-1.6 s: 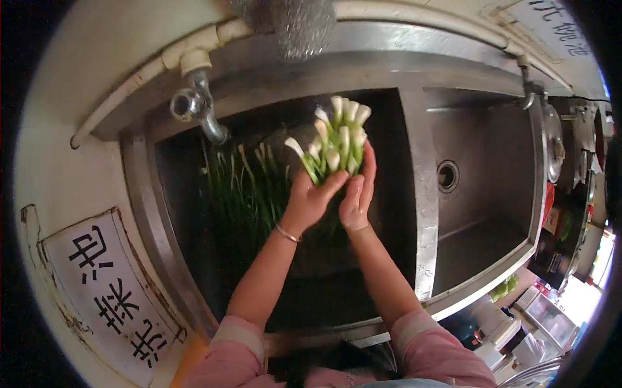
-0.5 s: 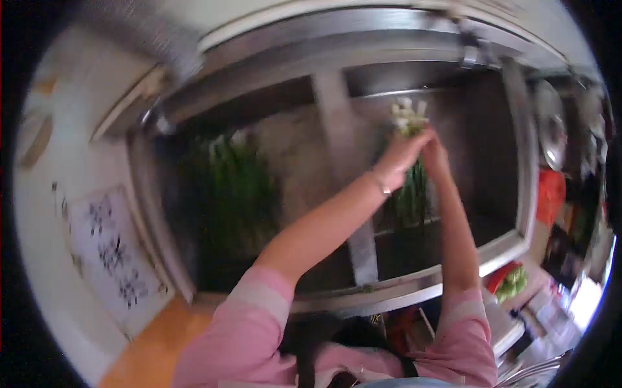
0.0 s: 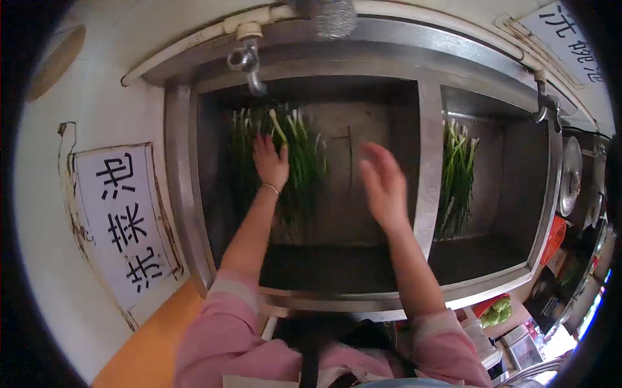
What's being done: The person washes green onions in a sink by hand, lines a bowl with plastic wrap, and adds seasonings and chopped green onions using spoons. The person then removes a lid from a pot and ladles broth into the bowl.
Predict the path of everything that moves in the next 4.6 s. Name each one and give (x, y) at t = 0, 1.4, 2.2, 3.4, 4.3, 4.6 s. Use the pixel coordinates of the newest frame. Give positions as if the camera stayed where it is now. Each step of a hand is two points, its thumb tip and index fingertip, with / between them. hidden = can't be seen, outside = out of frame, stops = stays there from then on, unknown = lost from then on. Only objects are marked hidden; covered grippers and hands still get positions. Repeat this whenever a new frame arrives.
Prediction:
bunch of green onions: (296, 165) (304, 199) (321, 185) (322, 181) (326, 167) (325, 173)
left hand: (282, 145)/(268, 135) (292, 154)/(303, 152) (299, 152)/(307, 156) (288, 140)/(295, 146) (314, 142)/(310, 134) (309, 129)/(314, 132)
right hand: (363, 164)/(367, 147) (298, 171)/(302, 153) (320, 169)/(337, 147) (342, 167)/(352, 161) (347, 147)/(346, 148) (331, 130)/(343, 125)

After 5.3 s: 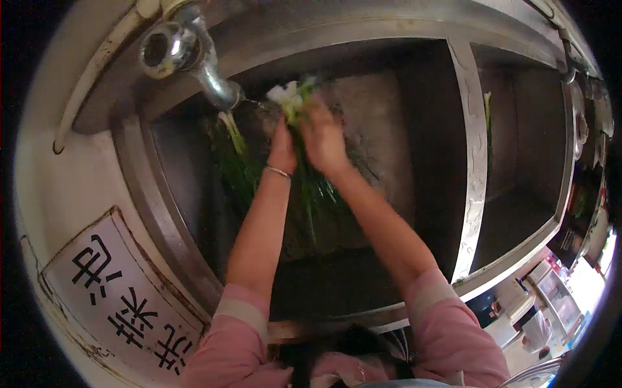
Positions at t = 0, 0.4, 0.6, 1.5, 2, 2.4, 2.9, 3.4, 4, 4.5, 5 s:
bunch of green onions: (311, 160) (325, 164) (320, 168) (326, 170) (319, 158) (328, 162) (327, 165) (329, 178) (334, 170) (348, 168) hidden
left hand: (283, 105)/(298, 105) (293, 111)/(306, 114) (297, 117)/(307, 117) (297, 121)/(311, 126) (303, 120)/(315, 119) (280, 116)/(295, 112) (318, 150)/(317, 144) (313, 154)/(310, 147) (329, 140)/(317, 136) (335, 135)/(334, 137) unknown
right hand: (302, 120)/(305, 102) (342, 103)/(354, 93) (303, 130)/(304, 109) (329, 131)/(336, 107) (330, 137)/(328, 105) (359, 131)/(372, 106) (345, 136)/(359, 124) (327, 105)/(323, 89) (342, 152)/(355, 128) (342, 146)/(343, 135) unknown

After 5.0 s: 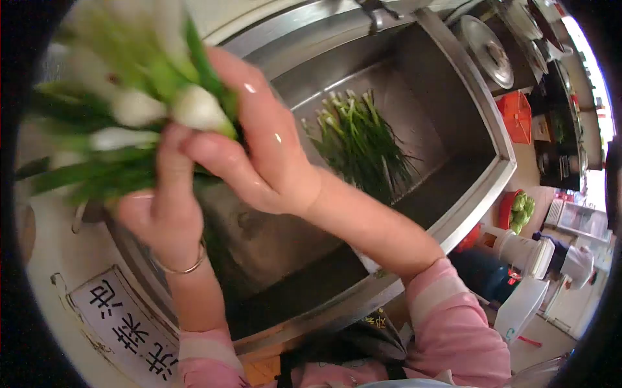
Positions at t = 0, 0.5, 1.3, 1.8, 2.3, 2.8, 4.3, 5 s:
bunch of green onions: (146, 107) (420, 129) (267, 160) hidden hidden hidden hidden hidden
bunch of green onions: (219, 257) (219, 257) (200, 231) (208, 245) (228, 231) (234, 231) (238, 245) (231, 239)
left hand: (175, 129)/(152, 109) (375, 89)/(368, 85) (209, 226)/(193, 228) (181, 211)/(196, 204) (193, 220)/(200, 208) (197, 221)/(211, 211) (212, 222)/(218, 223) (191, 224)/(212, 212)
right hand: (187, 160)/(191, 60) (377, 94)/(375, 71) (239, 168)/(237, 157) (193, 227)/(190, 211) (213, 222)/(210, 211) (221, 208)/(219, 202) (222, 223)/(227, 216) (216, 217)/(213, 204)

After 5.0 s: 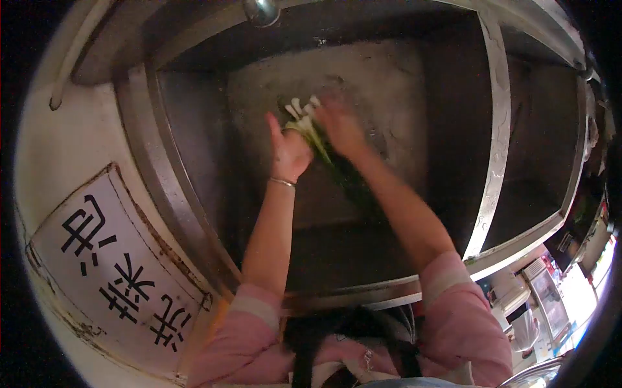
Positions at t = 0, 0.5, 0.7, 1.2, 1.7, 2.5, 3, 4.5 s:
bunch of green onions: (335, 160) (329, 144) (330, 144) (316, 143) (349, 137) (302, 139) (315, 148) (570, 152)
left hand: (268, 115)/(305, 108) (310, 139)/(306, 139) (306, 138)/(304, 135) (293, 101)/(298, 105) (366, 116)/(363, 101) (299, 99)/(296, 96) (311, 120)/(315, 117) (288, 158)/(275, 146)
right hand: (317, 118)/(316, 97) (342, 140)/(353, 116) (338, 136)/(344, 116) (371, 124)/(372, 113) (354, 96)/(350, 80) (356, 217)/(358, 214) (337, 148)/(347, 134) unknown

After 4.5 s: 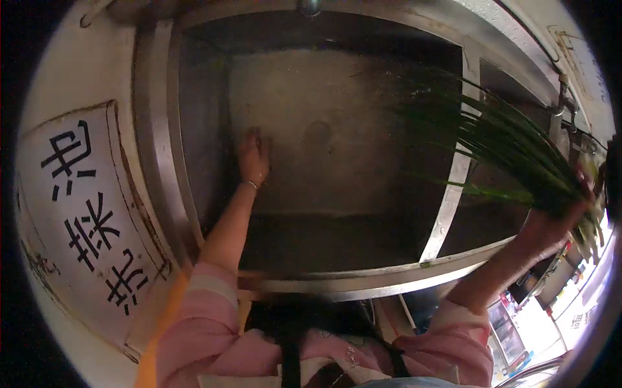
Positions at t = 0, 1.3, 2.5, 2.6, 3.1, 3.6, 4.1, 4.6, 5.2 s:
bunch of green onions: (525, 160) (477, 162) hidden hidden hidden hidden hidden hidden hidden
left hand: (268, 143)/(259, 130) (279, 136)/(296, 133) (401, 240)/(406, 209) (384, 252)/(382, 214) unknown
right hand: (583, 202)/(584, 177) (459, 184)/(471, 168) (483, 266)/(486, 265) (478, 278)/(481, 276) unknown

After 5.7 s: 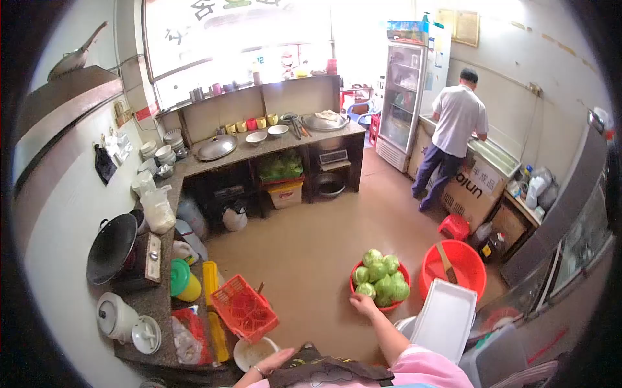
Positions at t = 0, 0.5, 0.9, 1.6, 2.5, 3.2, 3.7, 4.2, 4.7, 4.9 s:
yellow plastic bowl with clear lining: (301, 72) (301, 72) (301, 72) (301, 72) (303, 68) (352, 73) (396, 112) (414, 108) (425, 111) (426, 111)
left hand: (291, 349)/(292, 347) (301, 214)/(299, 218) (311, 169)/(313, 176) (303, 98)/(303, 99) (306, 66)/(305, 64) (349, 71)/(349, 70) (390, 100)/(392, 99) (410, 99)/(410, 99) (423, 102)/(422, 102) (425, 102)/(423, 102)
right hand: (352, 302)/(353, 298) (387, 278)/(390, 282) (359, 212)/(360, 216) (341, 162)/(342, 163) (363, 130)/(364, 132) (375, 142)/(374, 145) (401, 110)/(401, 113) (423, 105)/(426, 106) (440, 107)/(443, 106) (442, 109)/(444, 108)

